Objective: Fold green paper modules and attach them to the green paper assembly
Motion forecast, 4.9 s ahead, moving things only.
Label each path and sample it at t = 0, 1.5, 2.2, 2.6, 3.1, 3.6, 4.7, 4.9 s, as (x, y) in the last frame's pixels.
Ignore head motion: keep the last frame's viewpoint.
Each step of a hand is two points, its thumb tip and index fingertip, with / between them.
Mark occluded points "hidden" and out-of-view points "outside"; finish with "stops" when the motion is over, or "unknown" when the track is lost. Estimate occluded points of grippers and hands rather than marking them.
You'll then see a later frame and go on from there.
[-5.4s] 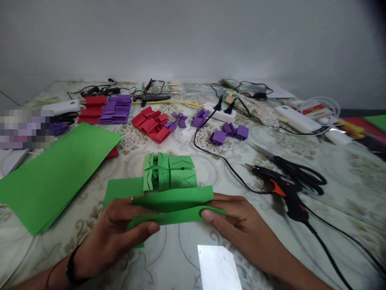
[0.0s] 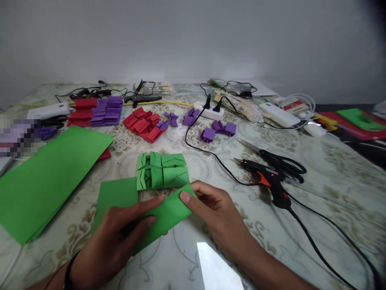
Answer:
small green paper sheet: (162, 216) (159, 216) (160, 212) (162, 212) (158, 224) stops
left hand: (152, 220)/(166, 197) (152, 213)/(167, 197) (154, 211)/(165, 195) (152, 211)/(165, 196) (154, 220)/(175, 208) (155, 218)/(173, 209) (153, 218)/(171, 206) (156, 219)/(174, 207)
right hand: (175, 196)/(179, 204) (175, 195)/(178, 208) (179, 193)/(175, 192) (179, 195)/(175, 195) (171, 202)/(171, 205) (174, 199)/(175, 199) (174, 195)/(179, 203) (173, 195)/(179, 204)

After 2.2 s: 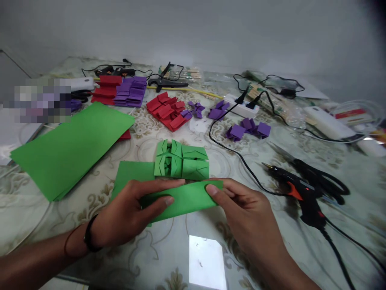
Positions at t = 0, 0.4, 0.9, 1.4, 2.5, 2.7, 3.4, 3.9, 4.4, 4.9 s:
small green paper sheet: (180, 200) (182, 200) (176, 210) (178, 209) (178, 208) (178, 209) (179, 207) (177, 200) stops
left hand: (174, 198)/(186, 184) (171, 197)/(186, 185) (172, 206)/(196, 199) (171, 204)/(191, 200) (170, 203)/(189, 196) (173, 205)/(194, 198) (171, 203)/(194, 191) (165, 194)/(186, 184) (165, 195)/(186, 183) (167, 198)/(184, 184)
right hand: (203, 184)/(198, 184) (202, 187)/(196, 186) (193, 193)/(190, 195) (196, 190)/(194, 189) (198, 185)/(199, 195) (198, 186)/(199, 196) (198, 186)/(198, 194) (204, 181)/(200, 200) (203, 178)/(197, 200) (206, 177)/(198, 194)

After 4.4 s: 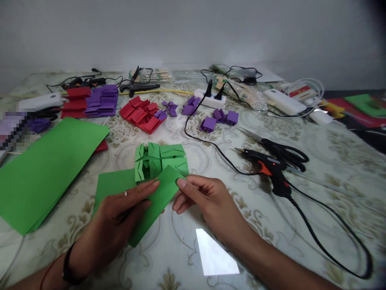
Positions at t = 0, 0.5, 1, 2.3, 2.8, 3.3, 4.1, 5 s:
small green paper sheet: (154, 203) (154, 206) (156, 209) (163, 206) (162, 207) (163, 214) (164, 213) (163, 204)
left hand: (146, 201)/(162, 185) (148, 203)/(162, 186) (152, 206)/(162, 188) (155, 216)/(166, 185) (153, 218)/(166, 185) (155, 220)/(167, 185) (157, 220)/(167, 186) (158, 219)/(165, 181)
right hand: (173, 178)/(175, 199) (176, 176)/(175, 193) (170, 180)/(178, 203) (163, 191)/(176, 208) (165, 187)/(178, 207) (170, 182)/(179, 205) (168, 184)/(180, 205) (162, 196)/(180, 213)

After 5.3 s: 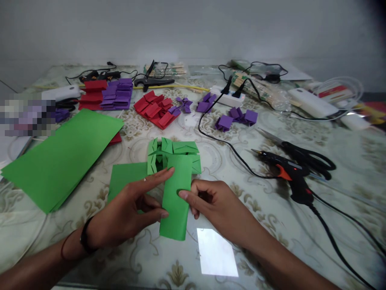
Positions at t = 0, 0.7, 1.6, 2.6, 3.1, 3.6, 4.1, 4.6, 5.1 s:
small green paper sheet: (176, 197) (175, 194) (174, 187) (174, 185) (177, 194) (175, 207) (173, 222) (171, 234) (148, 184)
left hand: (171, 214)/(177, 172) (168, 212)/(174, 169) (169, 209)/(169, 163) (166, 212)/(165, 157) (168, 221)/(169, 161) (169, 210)/(161, 156) (170, 205)/(170, 207) (170, 207)/(170, 215) (130, 162)/(130, 165)
right hand: (177, 190)/(194, 210) (173, 197)/(196, 219) (170, 206)/(192, 225) (168, 209)/(197, 234) (178, 201)/(200, 234) (169, 209)/(207, 229) (171, 216)/(199, 230) (177, 219)/(183, 229) (199, 206)/(207, 218)

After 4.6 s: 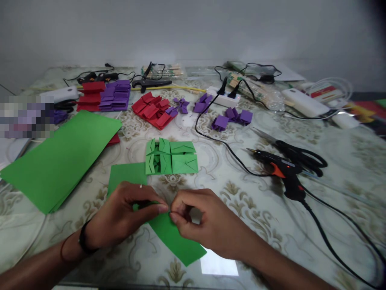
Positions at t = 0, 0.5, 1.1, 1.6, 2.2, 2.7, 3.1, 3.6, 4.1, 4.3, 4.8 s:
small green paper sheet: (169, 231) (146, 184) (166, 215) (167, 221) (161, 195) (167, 217) (168, 212) (168, 212) (153, 189) (158, 182) (165, 189)
left hand: (168, 205)/(167, 213) (128, 163)/(128, 165) (161, 211)/(165, 211) (162, 216)/(166, 223) (148, 189)/(149, 196) (162, 208)/(167, 215) (154, 202)/(158, 208) (168, 210)/(173, 207) (141, 178)/(144, 181) (140, 171)/(140, 174) (150, 178)/(151, 180)
right hand: (175, 217)/(180, 226) (195, 204)/(203, 215) (176, 210)/(176, 219) (171, 218)/(169, 227) (201, 184)/(199, 187) (172, 208)/(172, 215) (183, 206)/(181, 218) (181, 207)/(178, 216) (212, 186)/(213, 192) (219, 169)/(220, 167) (182, 198)/(179, 168)

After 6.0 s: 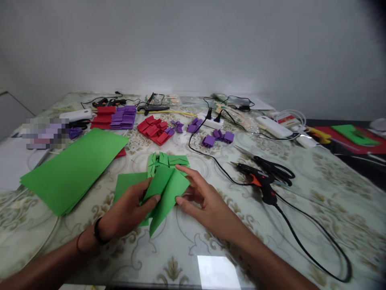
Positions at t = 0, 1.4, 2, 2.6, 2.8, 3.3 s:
small green paper sheet: (165, 193) (160, 198) (166, 196) (168, 203) (170, 204) (173, 205)
left hand: (162, 196)/(165, 196) (159, 189)/(160, 185) (166, 200)/(155, 202) (166, 198)/(157, 213) (165, 199)/(148, 215) (168, 202)/(152, 220)
right hand: (176, 199)/(173, 168) (180, 202)/(165, 201) (176, 194)/(183, 202) (168, 199)/(170, 199) (170, 197)/(170, 196) (172, 192)/(172, 195)

